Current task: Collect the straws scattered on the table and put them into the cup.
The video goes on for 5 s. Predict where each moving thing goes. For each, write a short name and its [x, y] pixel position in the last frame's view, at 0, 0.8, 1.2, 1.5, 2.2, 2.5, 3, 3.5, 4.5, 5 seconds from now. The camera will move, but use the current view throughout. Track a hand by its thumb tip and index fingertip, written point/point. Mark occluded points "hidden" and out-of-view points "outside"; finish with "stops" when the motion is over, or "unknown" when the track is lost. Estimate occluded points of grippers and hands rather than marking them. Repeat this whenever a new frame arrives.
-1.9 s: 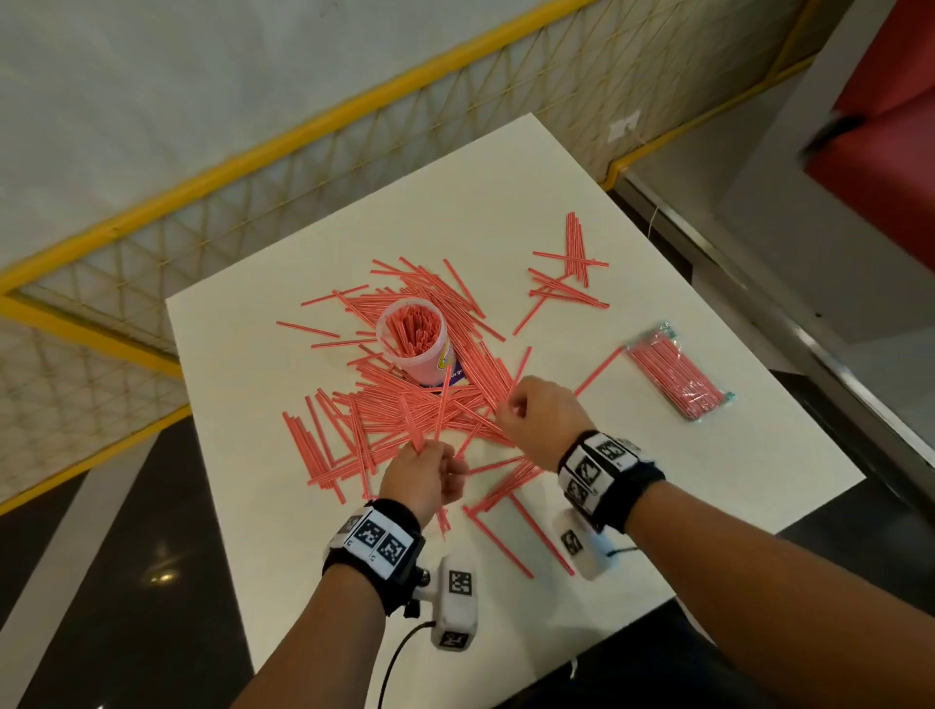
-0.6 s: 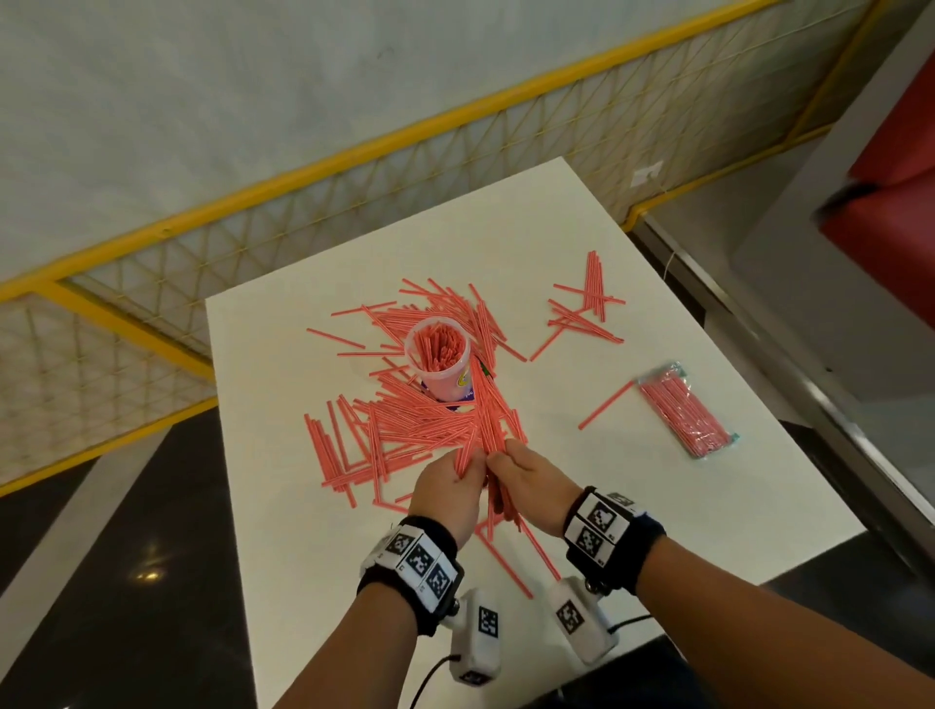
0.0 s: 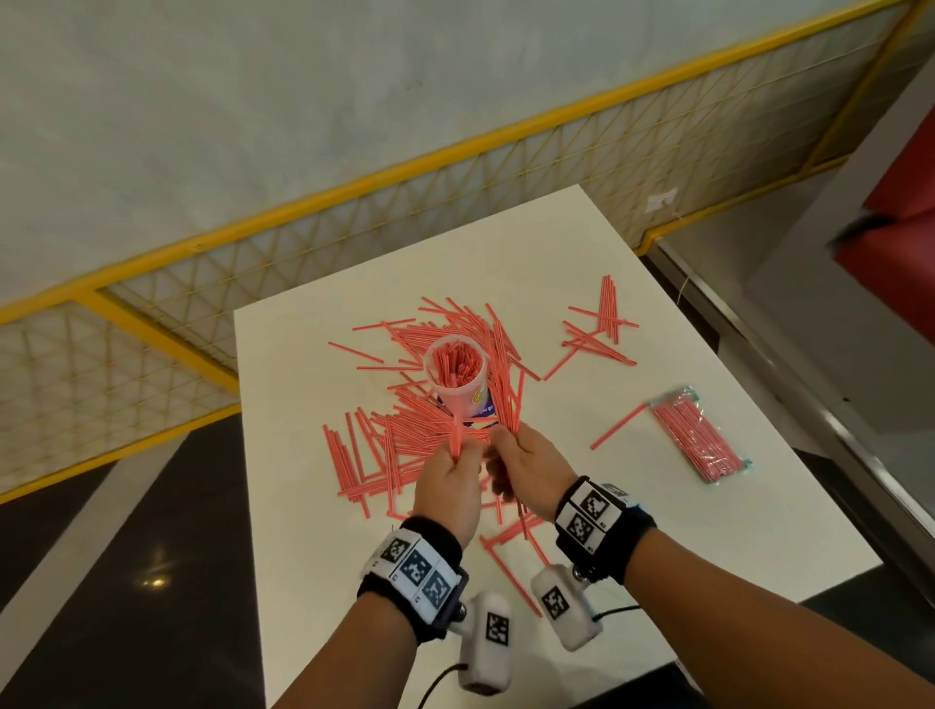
bunch of red straws: [507, 424] [457, 448] [458, 398] [468, 358] [441, 436] [473, 445] [500, 416] [462, 402] [446, 335] [446, 369]
left hand: [474, 435]/[490, 460] [451, 398]/[484, 421] [448, 380]/[475, 382] [430, 402]/[484, 410] [414, 439]/[434, 444] [484, 450]/[491, 402] [450, 429]/[455, 444] [416, 428]/[456, 440] [403, 467]/[430, 487] [410, 491]/[421, 499]
right hand: [495, 427]/[493, 464] [461, 466]/[448, 464] [448, 432]/[467, 459] [418, 377]/[439, 420] [417, 440]/[433, 468] [480, 507]/[475, 494] [456, 415]/[454, 425] [427, 384]/[445, 439] [416, 327]/[446, 356] [424, 352]/[438, 350]

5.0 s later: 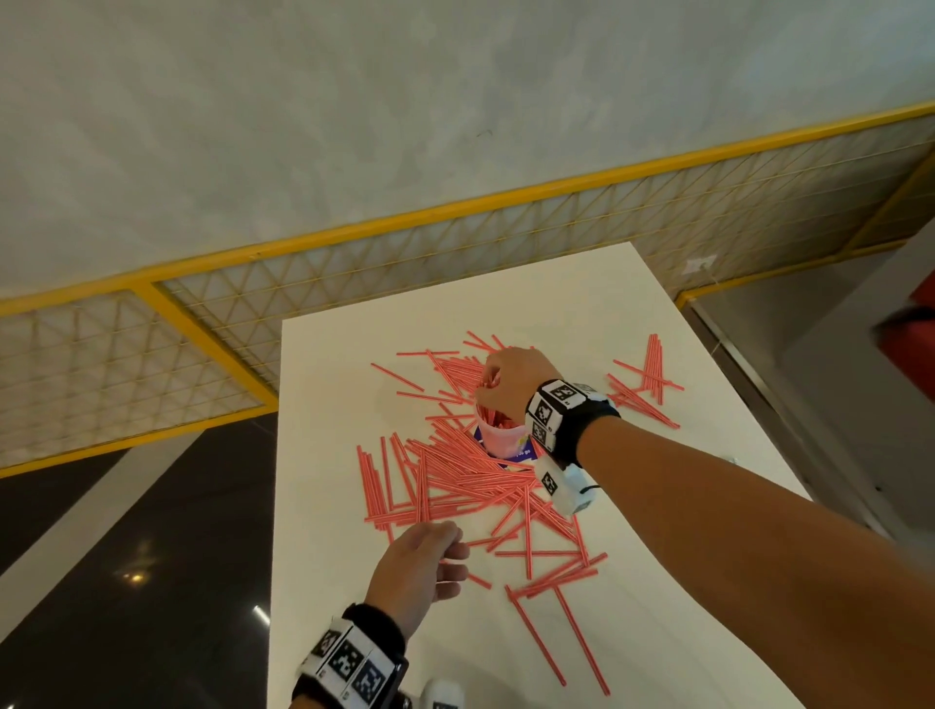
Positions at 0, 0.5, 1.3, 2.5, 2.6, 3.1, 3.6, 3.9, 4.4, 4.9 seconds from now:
bunch of red straws: [374, 484] [374, 484] [374, 484] [374, 484] [374, 484] [374, 484] [375, 486] [396, 481] [405, 485] [410, 463]
small bunch of red straws: hidden hidden hidden hidden hidden hidden [559, 504] [559, 505] [557, 507] [533, 507]
left hand: [451, 531]/[460, 540] [453, 534]/[460, 545] [444, 554]/[450, 564] [490, 536]/[510, 517] [487, 529]/[501, 517] [420, 513]/[425, 515] [406, 501]/[358, 513] [397, 513]/[377, 520] [390, 528]/[377, 518] [424, 491]/[434, 486]
right hand: [477, 389]/[489, 388] [515, 412]/[543, 381] [512, 429]/[515, 393] [593, 522]/[589, 505] [579, 503]/[580, 490] [513, 561]/[520, 517] [554, 537]/[542, 511] [576, 543]/[569, 527] [558, 522]/[561, 533] [512, 478]/[501, 500]

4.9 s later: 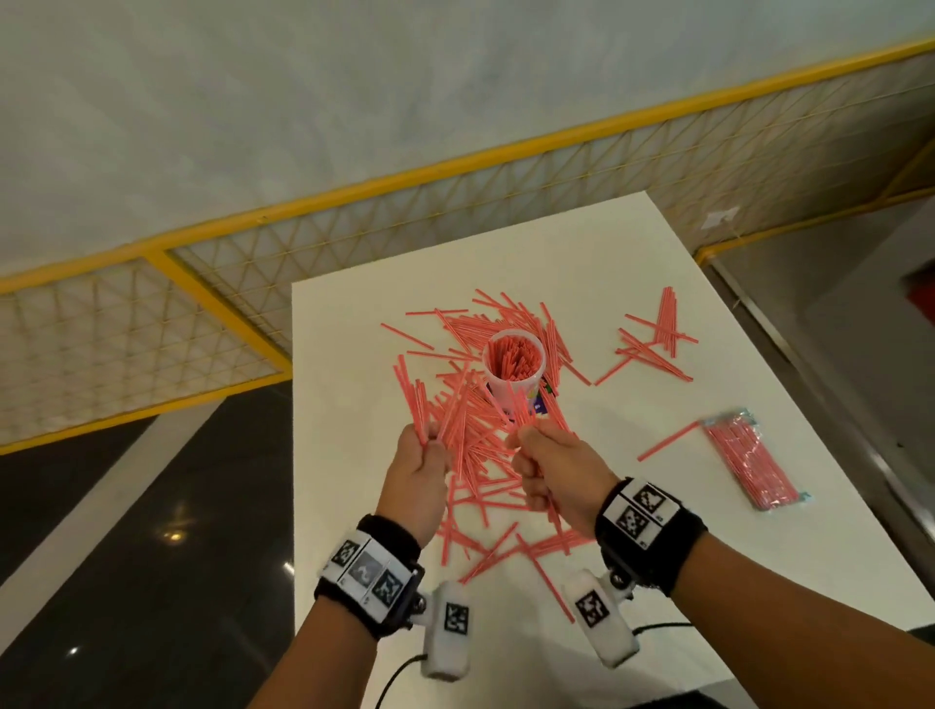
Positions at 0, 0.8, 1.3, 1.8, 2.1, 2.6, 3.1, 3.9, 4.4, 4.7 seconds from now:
bunch of red straws: [419, 414] [510, 388] [544, 381] [495, 454] [498, 432] [489, 382] [511, 412] [523, 332] [512, 358] hidden
left hand: [434, 440]/[444, 435] [507, 445]/[506, 436] [494, 461]/[486, 475] [443, 366]/[458, 376] [428, 372]/[459, 384] [458, 394]/[499, 402] [450, 388]/[508, 394] [450, 484]/[470, 501] [439, 519]/[448, 531] [445, 531]/[434, 534]
right hand: [520, 426]/[510, 447] [478, 385]/[483, 438] [521, 365]/[523, 406] [478, 464]/[471, 496] [469, 448]/[505, 475] [451, 396]/[463, 423] [466, 417]/[472, 409] [501, 314]/[522, 353] [506, 349]/[520, 343] [565, 454]/[579, 442]

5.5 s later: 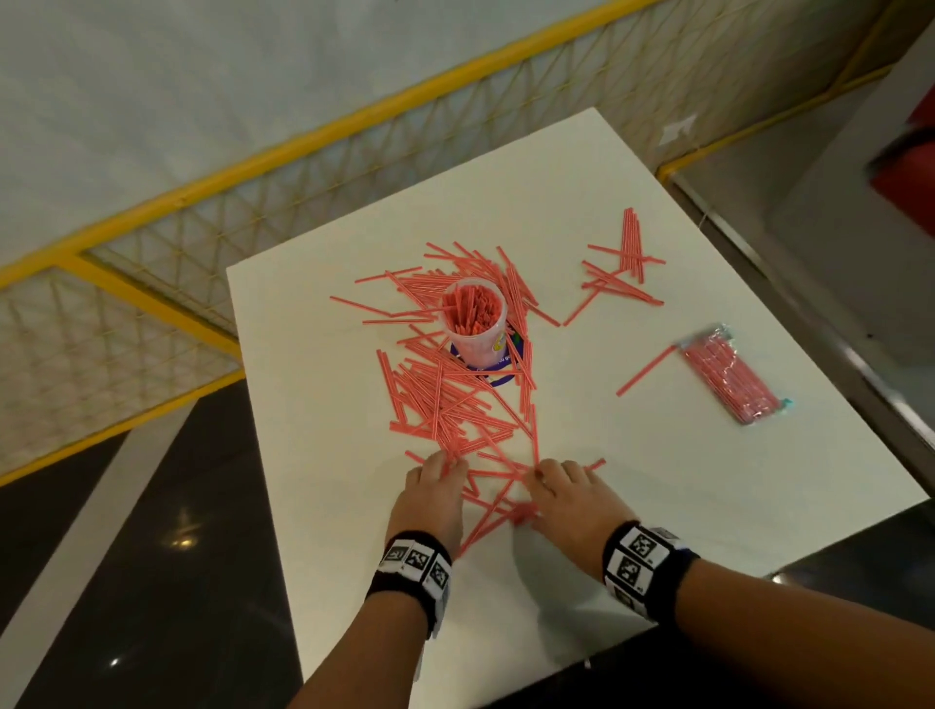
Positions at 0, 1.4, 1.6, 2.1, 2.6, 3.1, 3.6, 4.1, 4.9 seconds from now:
bunch of red straws: [511, 490] [526, 448] [509, 443] [490, 467] [450, 452] [430, 416] [429, 453] [393, 539] [389, 505]
small bunch of red straws: hidden hidden hidden hidden [432, 388] [432, 388] [432, 388] [433, 395] [444, 409]
left hand: [449, 498]/[465, 456] [512, 412]/[528, 438] [512, 411]/[525, 436] [477, 413]/[508, 428] [460, 435]/[472, 448] [443, 401]/[465, 417] [459, 434]/[465, 441] [413, 529]/[421, 550] [417, 486]/[418, 514]
right hand: [539, 528]/[537, 482] [517, 436]/[516, 450] [510, 442]/[503, 451] [494, 445]/[482, 454] [501, 403]/[493, 391] [474, 409]/[451, 491] [442, 435]/[425, 454] [437, 424]/[461, 397] [460, 405]/[461, 408]

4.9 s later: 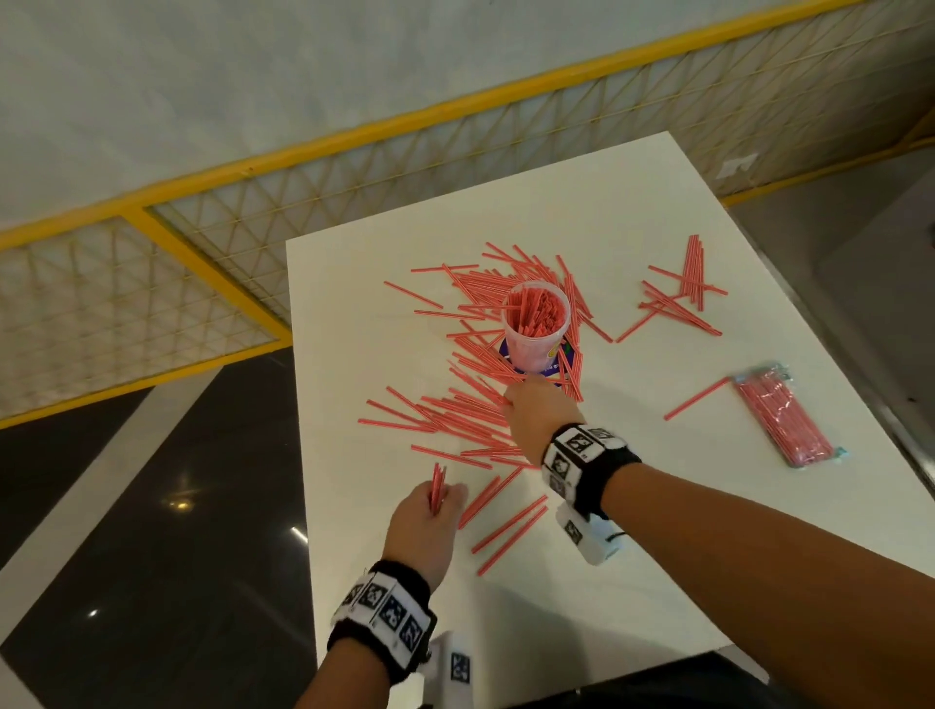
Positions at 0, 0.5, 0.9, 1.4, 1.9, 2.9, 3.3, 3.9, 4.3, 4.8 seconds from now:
bunch of red straws: [437, 493] [502, 449] [482, 368] [539, 370] [534, 307] [534, 308] hidden hidden hidden hidden
single red straw: [697, 398] [697, 398] [697, 398] [697, 398] [697, 398] [697, 398] [697, 398] [679, 404] [616, 433] [618, 437]
left hand: [462, 479]/[458, 507] [520, 389]/[526, 415] [488, 330]/[518, 389] [577, 337]/[576, 378] [570, 263]/[577, 300] [474, 294]/[443, 290] [507, 271]/[511, 279] [509, 476]/[495, 465] [502, 513]/[485, 497] [479, 493]/[477, 489]
right hand: [511, 405]/[509, 409] [512, 433]/[511, 454] [537, 372]/[506, 451] [556, 340]/[521, 380] [533, 339]/[513, 328] [528, 324]/[538, 295] [629, 381]/[636, 370] [630, 444]/[629, 412] [561, 488]/[559, 458] [533, 533]/[522, 506]

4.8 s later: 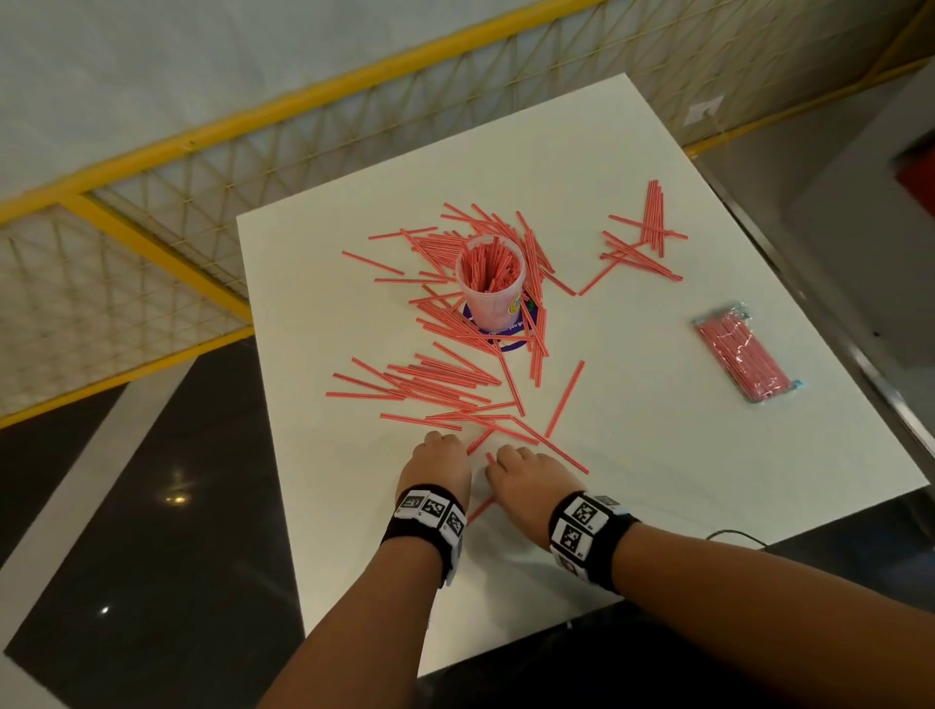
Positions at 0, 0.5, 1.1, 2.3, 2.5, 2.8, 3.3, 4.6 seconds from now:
single red straw: [564, 399] [564, 399] [564, 399] [564, 399] [576, 361] [580, 364] hidden hidden
bunch of red straws: [432, 383] [432, 383] [432, 383] [428, 398] [429, 398] [440, 397] [450, 344] [451, 280]
small bunch of red straws: [482, 475] [493, 449] [520, 411] [506, 385] [521, 380] [546, 391] [557, 344] hidden
left hand: [450, 453]/[449, 450] [446, 459]/[442, 449] [417, 445]/[415, 447] [403, 418]/[436, 370] [415, 406]/[438, 382] [429, 399]/[438, 390] [439, 387]/[444, 382] [455, 245]/[483, 281]
right hand: [503, 487]/[492, 462] [528, 472]/[528, 459] [561, 419]/[554, 408] [513, 385]/[517, 379] [528, 394]/[540, 393] [546, 412]/[560, 421] [560, 379]/[575, 390] [518, 390]/[498, 389]

